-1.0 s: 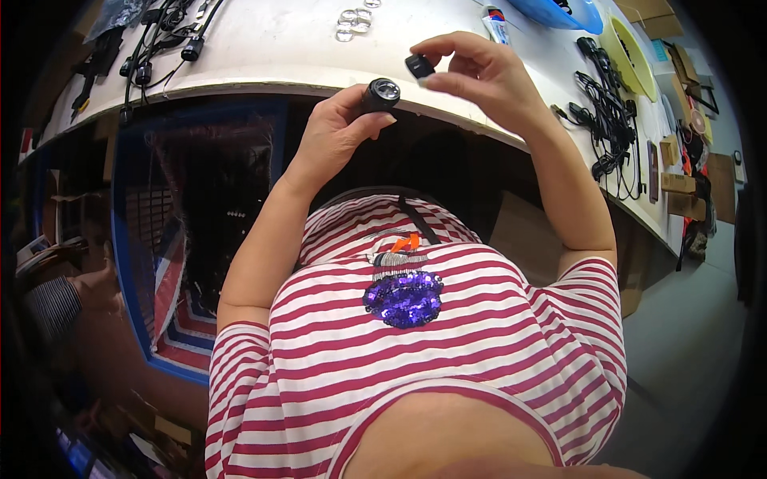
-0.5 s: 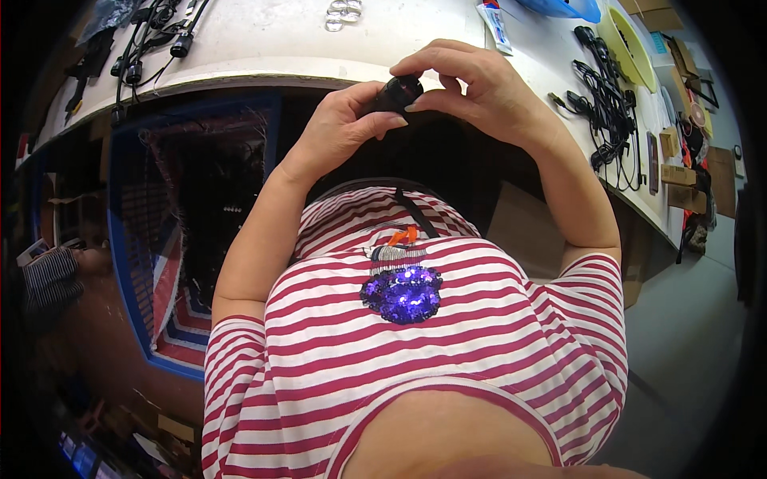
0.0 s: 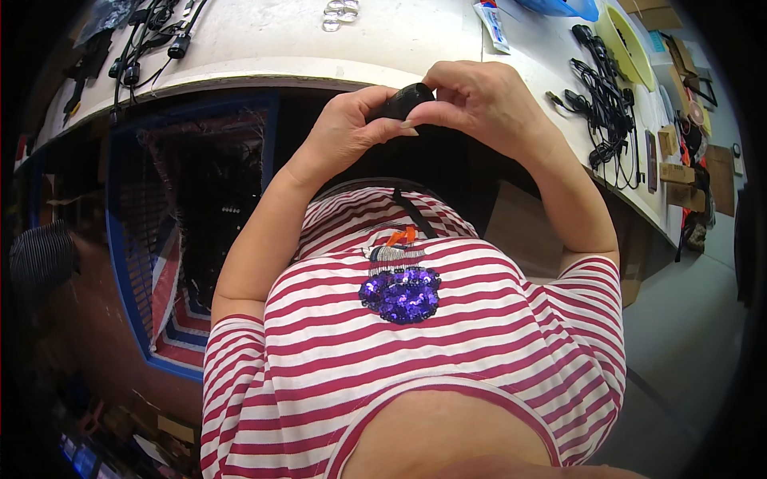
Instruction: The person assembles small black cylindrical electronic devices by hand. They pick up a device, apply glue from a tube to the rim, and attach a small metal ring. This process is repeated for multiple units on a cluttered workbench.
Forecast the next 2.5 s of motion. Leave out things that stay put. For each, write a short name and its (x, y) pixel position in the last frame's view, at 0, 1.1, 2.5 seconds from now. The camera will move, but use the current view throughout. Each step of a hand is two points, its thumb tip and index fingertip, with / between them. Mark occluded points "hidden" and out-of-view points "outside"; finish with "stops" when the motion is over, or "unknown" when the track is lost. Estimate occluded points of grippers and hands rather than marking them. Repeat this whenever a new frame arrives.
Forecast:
black cylindrical device: (397, 105) (409, 84) hidden
small black cap: (417, 95) (432, 72) hidden
left hand: (406, 130)/(410, 112) (421, 97)/(420, 87) (346, 67)/(354, 51)
right hand: (427, 115)/(417, 78) (434, 97)/(435, 76) (614, 87)/(614, 73)

